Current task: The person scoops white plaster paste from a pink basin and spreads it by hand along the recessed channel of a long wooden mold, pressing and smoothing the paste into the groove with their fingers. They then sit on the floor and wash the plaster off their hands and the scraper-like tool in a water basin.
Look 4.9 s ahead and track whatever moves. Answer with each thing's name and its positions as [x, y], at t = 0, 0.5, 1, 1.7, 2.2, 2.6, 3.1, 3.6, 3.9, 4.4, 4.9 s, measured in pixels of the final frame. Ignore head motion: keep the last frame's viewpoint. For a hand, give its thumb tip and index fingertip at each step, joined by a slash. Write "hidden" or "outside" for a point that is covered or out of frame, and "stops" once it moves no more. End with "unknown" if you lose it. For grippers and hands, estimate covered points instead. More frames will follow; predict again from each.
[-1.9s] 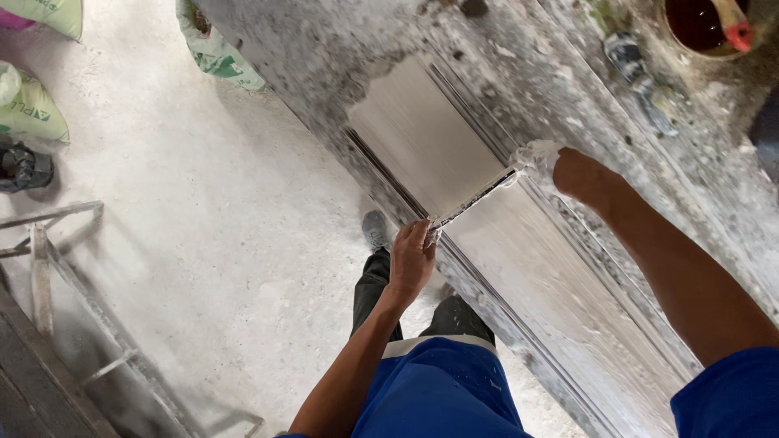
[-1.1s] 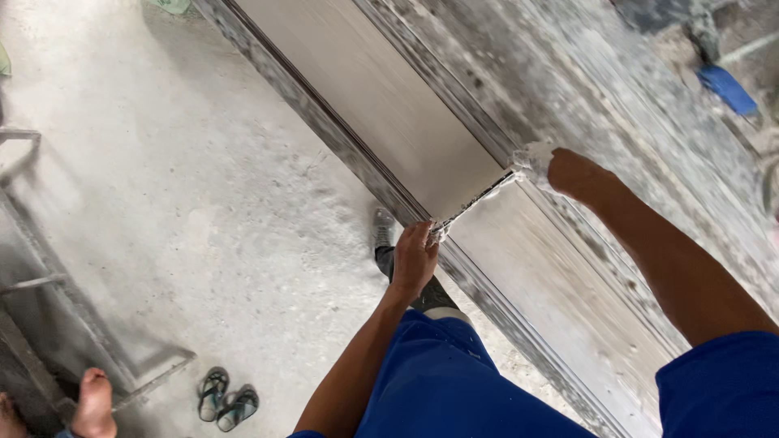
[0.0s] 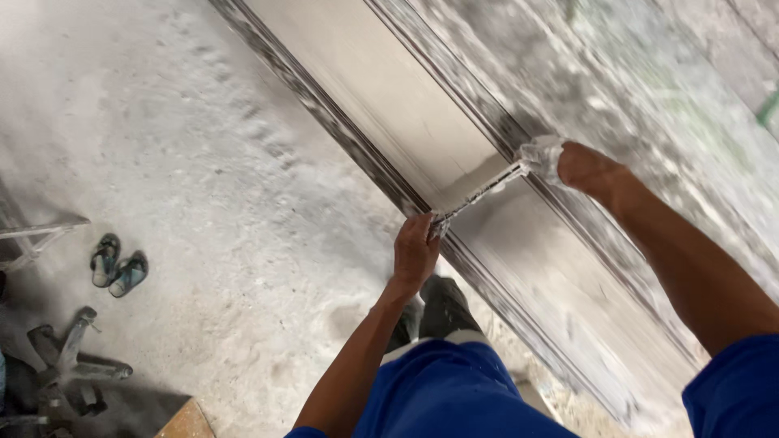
curved metal plaster scraper: [480, 195] [591, 313] [701, 430] [609, 327] [481, 304] [374, 265] [478, 234] [356, 130] [293, 116] [282, 101] [326, 105]
left hand: [436, 232]/[433, 212] [549, 353]/[546, 334] outside/[640, 425] [592, 396]/[597, 368] [484, 394]/[483, 367] [399, 353]/[402, 334] [461, 301]/[457, 279] [357, 218]/[357, 196] [298, 230]/[301, 204] [265, 198]/[271, 186] [300, 201]/[306, 191]
right hand: [520, 152]/[513, 156] [637, 282]/[625, 261] [753, 432]/outside [604, 349]/[599, 330] [587, 360]/[617, 328] [442, 212]/[440, 212] [507, 184]/[483, 178] [383, 237]/[374, 242] [484, 250]/[465, 255] [634, 238]/[618, 244] [504, 266]/[548, 229]

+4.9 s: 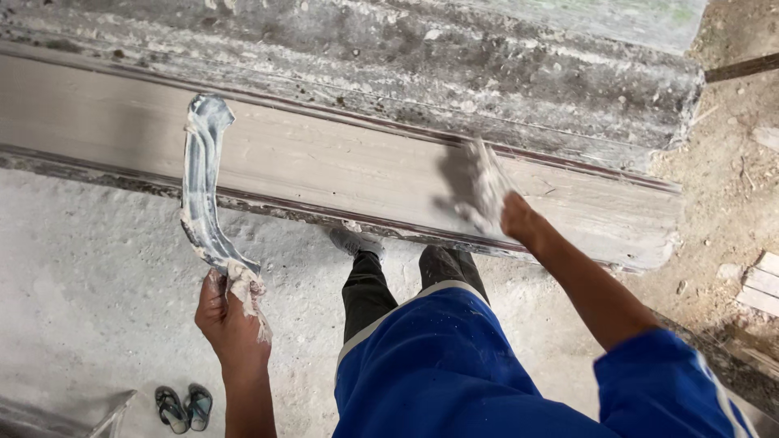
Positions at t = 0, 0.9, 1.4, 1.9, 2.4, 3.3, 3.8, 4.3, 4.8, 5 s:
curved metal plaster scraper: [201, 186] [251, 163] [298, 148] [347, 164] [371, 179] [344, 184] [319, 186] [323, 195] [308, 202] [274, 212]
left hand: [242, 275]/[241, 264] [280, 258]/[278, 243] [310, 247]/[310, 231] [361, 257]/[361, 245] [386, 275]/[387, 264] [372, 288]/[371, 276] [357, 299]/[353, 282] [361, 299]/[360, 288] [349, 298]/[348, 284] [326, 304]/[327, 287]
right hand: [451, 200]/[465, 145] [597, 231]/[641, 199] [448, 211]/[469, 168] [652, 223]/[680, 202] [527, 227]/[529, 208] [560, 202]/[587, 180] [499, 245]/[496, 214] [415, 199]/[418, 187] [577, 218]/[598, 190] [605, 186]/[580, 180]

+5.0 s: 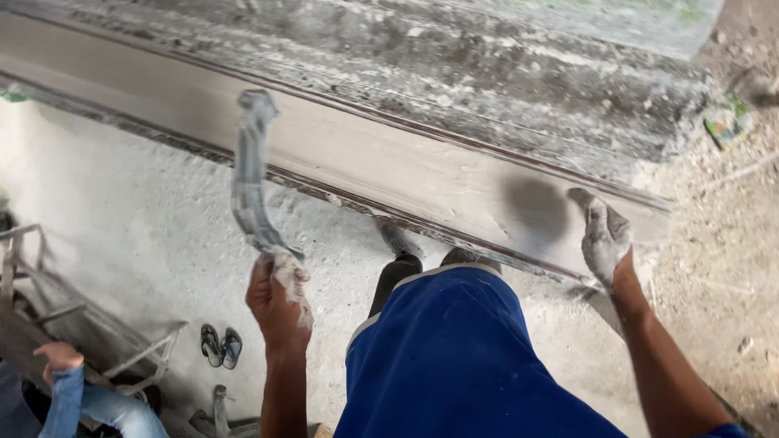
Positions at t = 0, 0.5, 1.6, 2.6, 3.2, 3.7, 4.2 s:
curved metal plaster scraper: [250, 176] [310, 147] [165, 213] [138, 211] [118, 219] [126, 238] [82, 182]
left hand: [285, 263]/[287, 249] [342, 214]/[336, 198] [193, 263]/[197, 255] [169, 264]/[174, 258] [147, 269]/[155, 264] [154, 282]/[160, 277] [113, 234]/[119, 230]
right hand: [595, 200]/[574, 191] [331, 171]/[325, 183] [301, 154]/[289, 146] [322, 161]/[340, 116] [171, 117]/[179, 65] [354, 160]/[387, 116] [263, 115]/[274, 81]

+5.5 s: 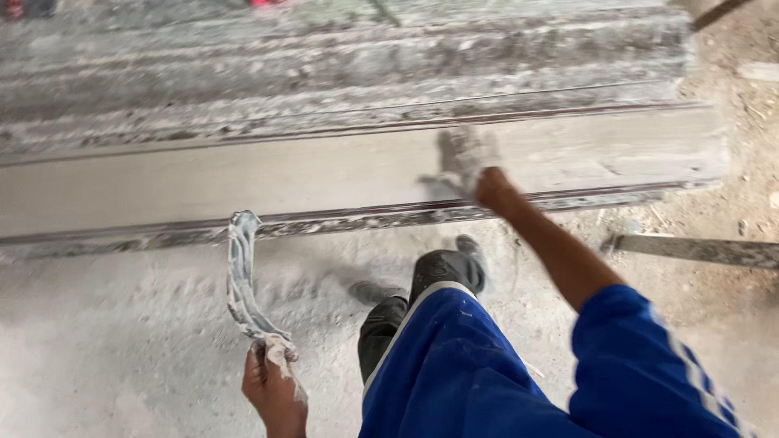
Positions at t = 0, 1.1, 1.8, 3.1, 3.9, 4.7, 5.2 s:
curved metal plaster scraper: [241, 280] [429, 226] [494, 205] [498, 204] [507, 207] [481, 208] [474, 201]
left hand: [274, 343]/[279, 338] [467, 298]/[468, 290] [521, 275]/[520, 268] [526, 281]/[522, 268] [538, 283]/[536, 271] [523, 283]/[520, 274] [511, 273]/[508, 263]
right hand: [446, 174]/[458, 131] [452, 195]/[456, 146] [614, 200]/[613, 160] [717, 120]/[713, 129] [634, 115]/[611, 96] [615, 137]/[622, 111] [536, 161]/[540, 130]

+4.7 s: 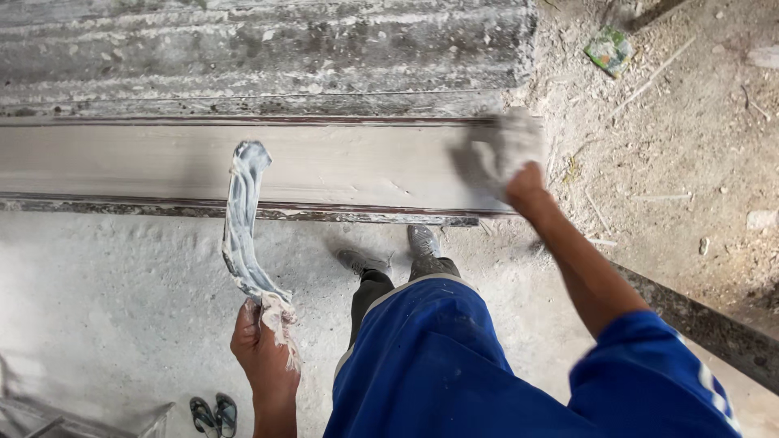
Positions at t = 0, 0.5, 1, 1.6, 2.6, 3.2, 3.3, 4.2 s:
curved metal plaster scraper: [241, 225] [238, 216] [199, 236] outside outside outside outside outside
left hand: [273, 304]/[275, 294] [263, 293]/[266, 281] [230, 301]/[233, 291] [24, 257]/[21, 254] outside outside outside outside
right hand: [476, 147]/[496, 116] [393, 164]/[413, 127] [411, 170]/[441, 123] [1, 225]/[13, 235] outside outside outside outside

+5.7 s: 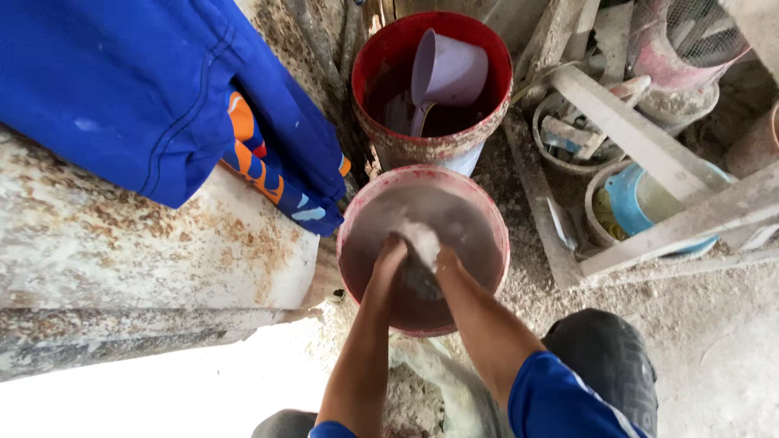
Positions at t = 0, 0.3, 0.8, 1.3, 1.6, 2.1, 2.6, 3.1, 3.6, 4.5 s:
curved metal plaster scraper: hidden [400, 233] [432, 230] [421, 236] [414, 219] [415, 231] [429, 235] [429, 242] [438, 257] [418, 208]
left hand: [412, 243]/[414, 241] [418, 233]/[415, 229] [422, 225]/[411, 219] [435, 223]/[420, 221] [432, 217]/[426, 215] [440, 227]/[426, 219] [443, 240]/[437, 228] [418, 215]/[444, 231] [420, 215]/[439, 226] [425, 207]/[456, 216]
right hand: [397, 226]/[394, 230] [397, 232]/[393, 239] [399, 237]/[397, 247] [397, 221]/[393, 235] [411, 225]/[404, 239] [426, 207]/[420, 226] [431, 190]/[422, 214] [434, 186]/[420, 217] [415, 199]/[411, 203] [423, 222]/[419, 221]

